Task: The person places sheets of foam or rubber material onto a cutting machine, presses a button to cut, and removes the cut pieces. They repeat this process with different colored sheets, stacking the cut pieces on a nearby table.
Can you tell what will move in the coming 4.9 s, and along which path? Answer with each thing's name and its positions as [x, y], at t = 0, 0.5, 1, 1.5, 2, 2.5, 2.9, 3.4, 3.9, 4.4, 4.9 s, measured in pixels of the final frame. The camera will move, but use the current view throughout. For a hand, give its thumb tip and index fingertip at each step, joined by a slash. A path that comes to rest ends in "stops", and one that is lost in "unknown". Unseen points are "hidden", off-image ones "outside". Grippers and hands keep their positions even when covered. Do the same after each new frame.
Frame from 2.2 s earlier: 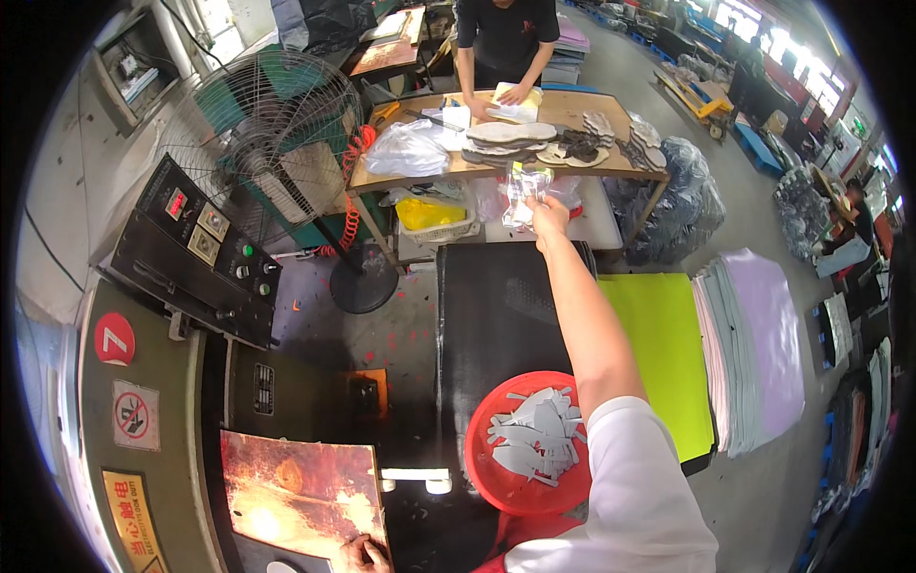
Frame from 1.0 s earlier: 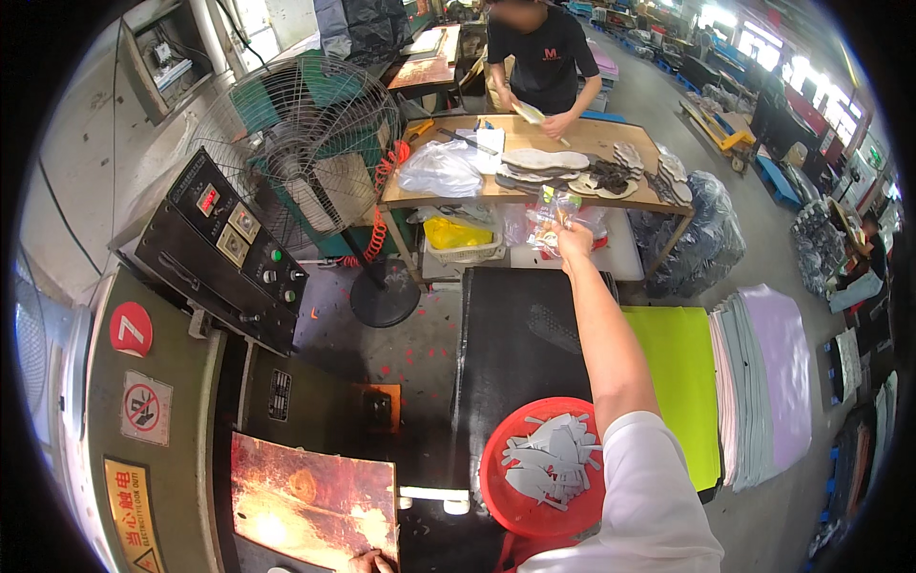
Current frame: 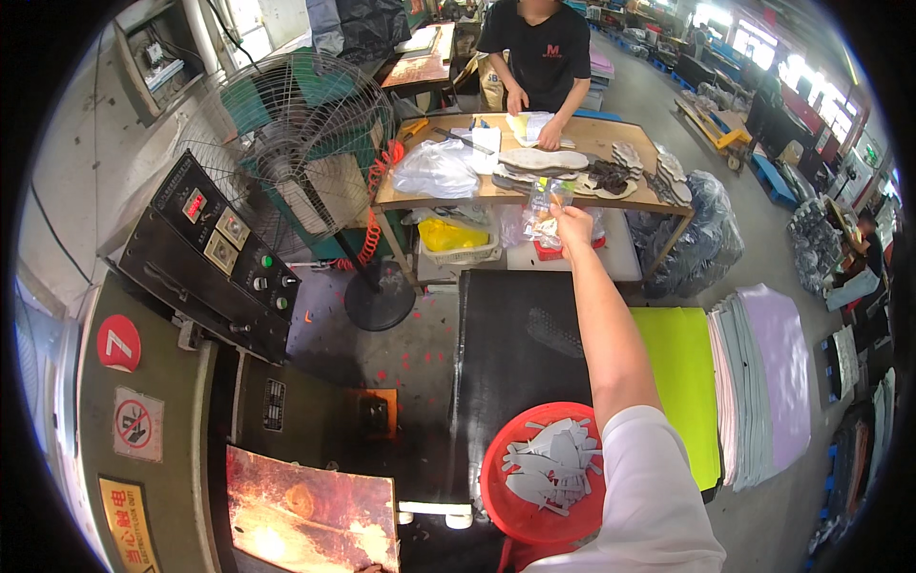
clear snack bag with green top: [547, 209] [551, 212] [556, 201] [557, 204] [555, 186] [510, 200] [309, 374] outside outside outside outside
left hand: [380, 572]/[376, 572] outside/[376, 572] outside [377, 570]/[377, 572] [374, 572]/[371, 572] [380, 569]/[376, 567] [390, 561]/[390, 558] outside outside outside outside
right hand: [550, 206]/[552, 210] [554, 208]/[555, 211] [558, 193]/[563, 193] [563, 187]/[561, 189] [560, 180]/[558, 179] [517, 196]/[510, 194] [331, 397]/[312, 364] outside outside outside outside

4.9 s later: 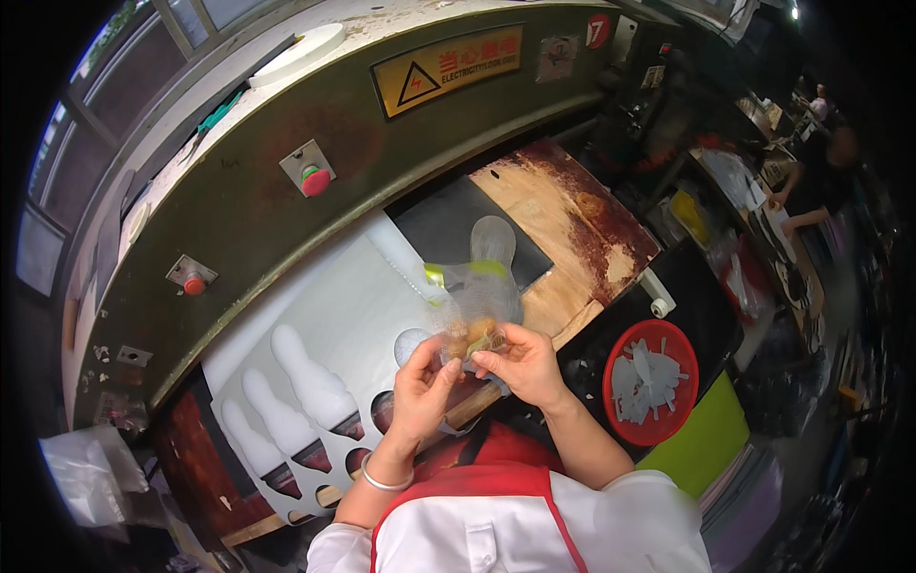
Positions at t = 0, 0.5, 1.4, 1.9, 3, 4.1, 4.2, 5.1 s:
clear snack bag with green top: [474, 312] [413, 355] [436, 363] [430, 376] [376, 389] [371, 402] [369, 405] [343, 400]
left hand: [456, 363]/[452, 336] [399, 396]/[404, 376] [427, 399]/[433, 383] [420, 411]/[425, 391] [355, 424]/[372, 402] [352, 438]/[368, 415] [352, 438]/[368, 416] [331, 439]/[342, 415]
right hand: [476, 357]/[473, 342] [416, 397]/[416, 385] [441, 404]/[452, 408] [434, 421]/[437, 409] [399, 426]/[395, 420] [401, 434]/[400, 432] [400, 434]/[401, 434] [373, 435]/[374, 430]

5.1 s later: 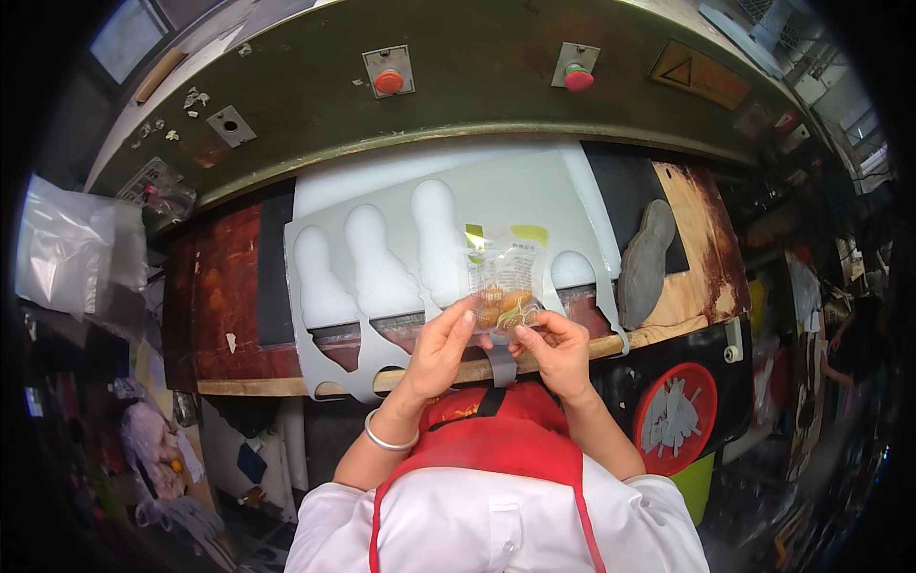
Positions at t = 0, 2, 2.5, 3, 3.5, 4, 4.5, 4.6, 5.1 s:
clear snack bag with green top: [504, 282] [461, 280] [451, 289] [426, 266] [297, 183] [283, 34] [264, 1] outside [213, 30]
left hand: [473, 316]/[488, 298] [435, 315]/[456, 302] [440, 330]/[448, 307] [426, 305]/[426, 284] [302, 222]/[306, 192] [272, 71]/[271, 54] [253, 22]/[247, 18] [253, 23]/[248, 17] [210, 62]/[206, 51]
right hand: [516, 332]/[516, 328] [480, 328]/[475, 328] [475, 338]/[469, 338] [489, 312]/[483, 313] [555, 325]/[547, 324] [584, 333]/[577, 331] [593, 337]/[585, 338] [587, 334]/[580, 334] [560, 318]/[554, 318]

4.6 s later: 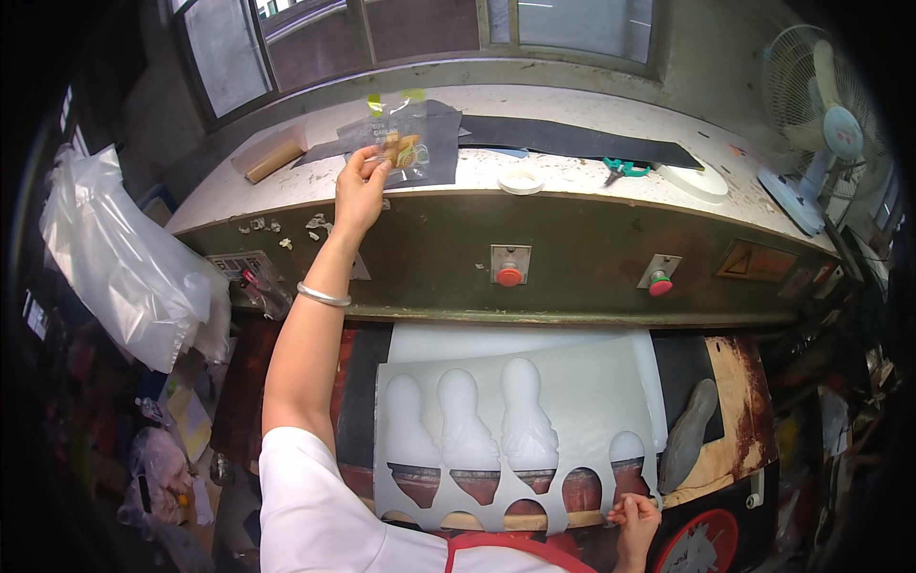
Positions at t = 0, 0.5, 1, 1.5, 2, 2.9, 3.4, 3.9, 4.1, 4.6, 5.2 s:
clear snack bag with green top: [398, 138] [352, 164] [199, 301] [135, 431] [122, 447] [119, 424] [120, 409] [107, 400] [106, 398] [103, 388] [102, 383]
left hand: [385, 164]/[379, 151] [346, 200]/[342, 182] [206, 341]/[206, 316] [148, 451]/[148, 440] [131, 459]/[131, 451] [128, 434]/[127, 430] [123, 413]/[123, 411] [113, 405]/[112, 403] [112, 403]/[111, 401] [106, 394]/[107, 392] [104, 385]/[106, 383]
right hand: [628, 497]/[623, 497] [610, 485]/[604, 485] [551, 474]/[546, 477] [483, 482]/[485, 490] [349, 477]/[353, 473] [291, 476]/[279, 443] [288, 475]/[277, 443] [288, 472]/[277, 440] [290, 473]/[277, 440] [285, 475]/[273, 445] [294, 475]/[284, 443]

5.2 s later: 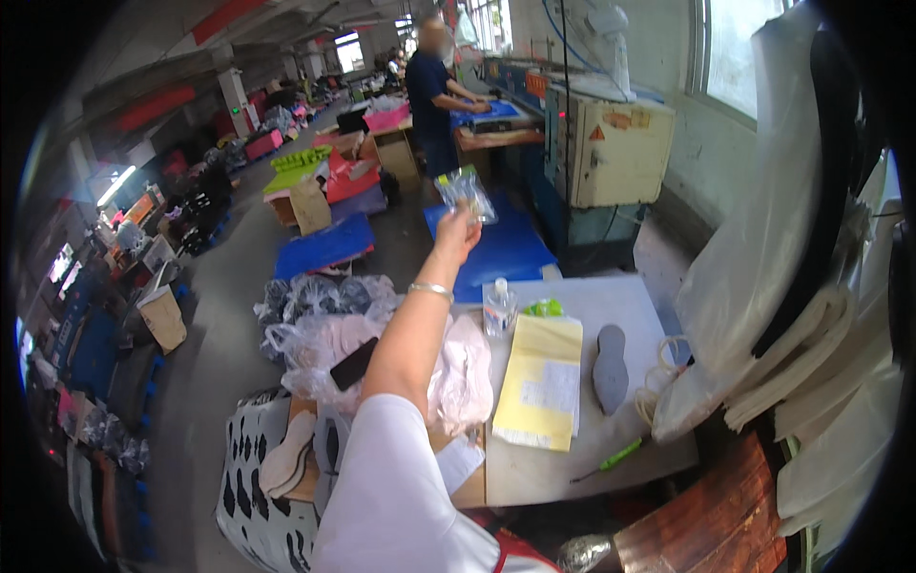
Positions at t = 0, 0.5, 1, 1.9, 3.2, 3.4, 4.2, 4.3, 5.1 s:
clear snack bag with green top: [465, 198] [464, 201] [468, 204] [540, 320] hidden hidden hidden hidden hidden
left hand: [468, 205]/[471, 205] [463, 208]/[466, 210] [466, 208]/[469, 211] [537, 335]/[542, 326] [574, 504]/[584, 493] outside unknown

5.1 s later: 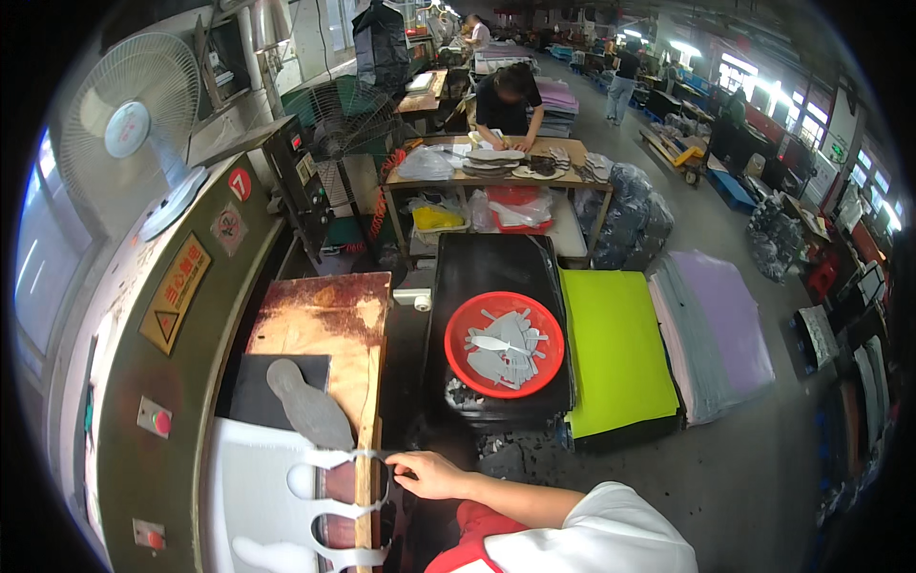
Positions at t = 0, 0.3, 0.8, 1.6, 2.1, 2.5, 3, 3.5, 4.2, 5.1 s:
stack of gray cut insoles: [311, 407] [311, 407] [308, 411] [310, 407] [325, 408] [337, 392] [300, 438] [292, 478] [302, 477] [302, 477]
gray sheet with insole cutouts: [283, 519] [283, 519] [283, 519] [283, 519] [318, 556] [324, 543] [320, 552] [325, 553] [329, 547] [329, 543]
left hand: outside outside outside outside outside outside outside outside outside [249, 532]/[248, 546]
right hand: [399, 477]/[390, 462] [363, 427]/[359, 411] [331, 448]/[320, 408] [339, 449]/[325, 411] [350, 453]/[339, 406] [363, 440]/[341, 392] [323, 485]/[297, 433] [314, 525]/[281, 490] [339, 470]/[330, 460] [287, 440]/[302, 432]

